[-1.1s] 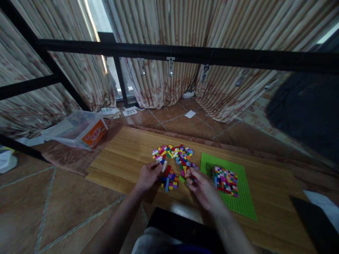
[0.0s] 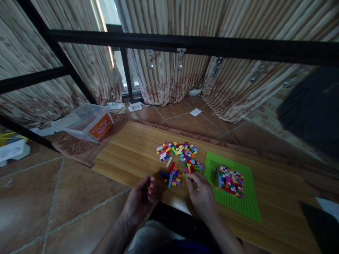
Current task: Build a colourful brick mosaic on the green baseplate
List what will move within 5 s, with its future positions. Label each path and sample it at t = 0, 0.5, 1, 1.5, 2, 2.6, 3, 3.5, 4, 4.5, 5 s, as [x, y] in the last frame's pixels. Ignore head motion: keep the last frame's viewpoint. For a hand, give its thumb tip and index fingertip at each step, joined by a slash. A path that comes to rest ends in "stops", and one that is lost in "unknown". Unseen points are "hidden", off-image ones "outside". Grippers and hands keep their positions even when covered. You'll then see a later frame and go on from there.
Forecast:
handful of small colourful bricks: [150, 189] [154, 191] hidden hidden hidden hidden hidden [172, 184] [169, 182] [176, 186] [175, 191]
left hand: [150, 178]/[152, 180] [157, 179]/[159, 181] [174, 175]/[175, 179] [176, 176]/[177, 183] [180, 171]/[180, 179] [185, 191]/[185, 199] [179, 179]/[180, 186] [172, 173]/[174, 178] [169, 169]/[174, 174] [178, 172]/[182, 185] [180, 176]/[183, 189]
right hand: [189, 179]/[183, 176] [173, 171]/[173, 169] [174, 170]/[175, 170] [181, 171]/[181, 171] [183, 172]/[183, 173] [187, 190]/[186, 191] [177, 186]/[176, 188] [191, 153]/[188, 153] [184, 153]/[184, 153] [182, 178]/[177, 179] [182, 179]/[179, 180]

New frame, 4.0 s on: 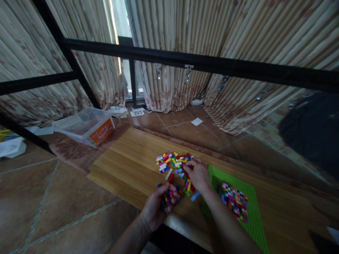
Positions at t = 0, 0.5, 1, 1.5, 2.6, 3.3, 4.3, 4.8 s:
handful of small colourful bricks: [168, 199] [176, 204] [175, 210] [178, 214] [166, 203] [165, 204] hidden hidden
left hand: [169, 184]/[174, 190] [179, 189]/[182, 203] [181, 193]/[183, 208] [185, 197]/[185, 218] [171, 190]/[174, 198] [170, 190]/[172, 200] [164, 181]/[165, 189] [164, 181]/[165, 190]
right hand: [185, 165]/[185, 166] [183, 195]/[177, 197] [183, 197]/[179, 198] [185, 200]/[181, 207] [191, 178]/[185, 174] [195, 172]/[190, 168] [178, 160]/[173, 160] [173, 160]/[173, 164]

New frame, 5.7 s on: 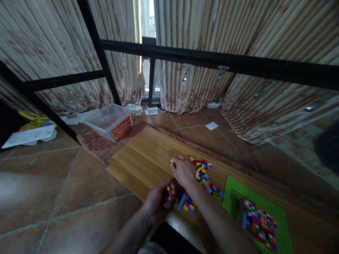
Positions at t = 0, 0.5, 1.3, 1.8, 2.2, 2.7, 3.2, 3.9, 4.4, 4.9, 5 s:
handful of small colourful bricks: [168, 194] [167, 193] [176, 204] [175, 202] [177, 203] [190, 219] [209, 249] outside outside outside outside
left hand: [171, 181]/[173, 187] [168, 179]/[171, 194] [181, 192]/[180, 198] [178, 187]/[180, 200] [183, 189]/[186, 198] [198, 206]/[197, 218] [226, 241]/outside outside outside outside outside
right hand: [172, 165]/[172, 163] [172, 184]/[170, 192] [185, 197]/[178, 192] [210, 164]/[206, 162] [210, 169]/[206, 170] [200, 212]/[195, 217] [221, 251]/outside outside unknown

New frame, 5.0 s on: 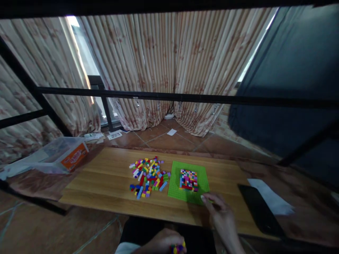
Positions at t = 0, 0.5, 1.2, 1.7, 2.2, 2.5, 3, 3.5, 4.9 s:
handful of small colourful bricks: [179, 248] [169, 244] [173, 211] [173, 193] stops
small white brick: [202, 197] [191, 177] [189, 176] [189, 175] [189, 176] hidden hidden hidden hidden
left hand: [185, 240]/[183, 252] [173, 237]/[171, 249] [179, 204]/[178, 211] [178, 185]/[178, 192] stops
right hand: [204, 199]/[203, 198] [192, 178]/[192, 176] [191, 177]/[191, 174] [190, 175]/[190, 172] [189, 175]/[190, 172] [192, 176]/[191, 174] [176, 187]/[174, 185] [185, 186]/[185, 182] [186, 191]/[186, 188]

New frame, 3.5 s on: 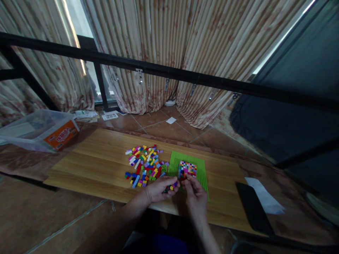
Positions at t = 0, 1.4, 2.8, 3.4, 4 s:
small yellow brick: [185, 177] [184, 183] [188, 183] [191, 172] [189, 172]
right hand: [186, 181]/[186, 176] [185, 186]/[185, 181] [190, 185]/[189, 182] [193, 172]/[192, 171] [190, 171]/[192, 169]

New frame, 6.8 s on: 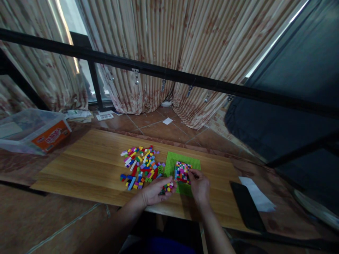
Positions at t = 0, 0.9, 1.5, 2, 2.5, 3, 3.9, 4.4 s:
right hand: [189, 171]/[188, 170] [190, 170]/[191, 168] [189, 169]/[190, 167] [189, 168]/[190, 167] [188, 176]/[187, 172] [175, 187]/[169, 184] [192, 180]/[193, 178] [195, 176]/[194, 174]

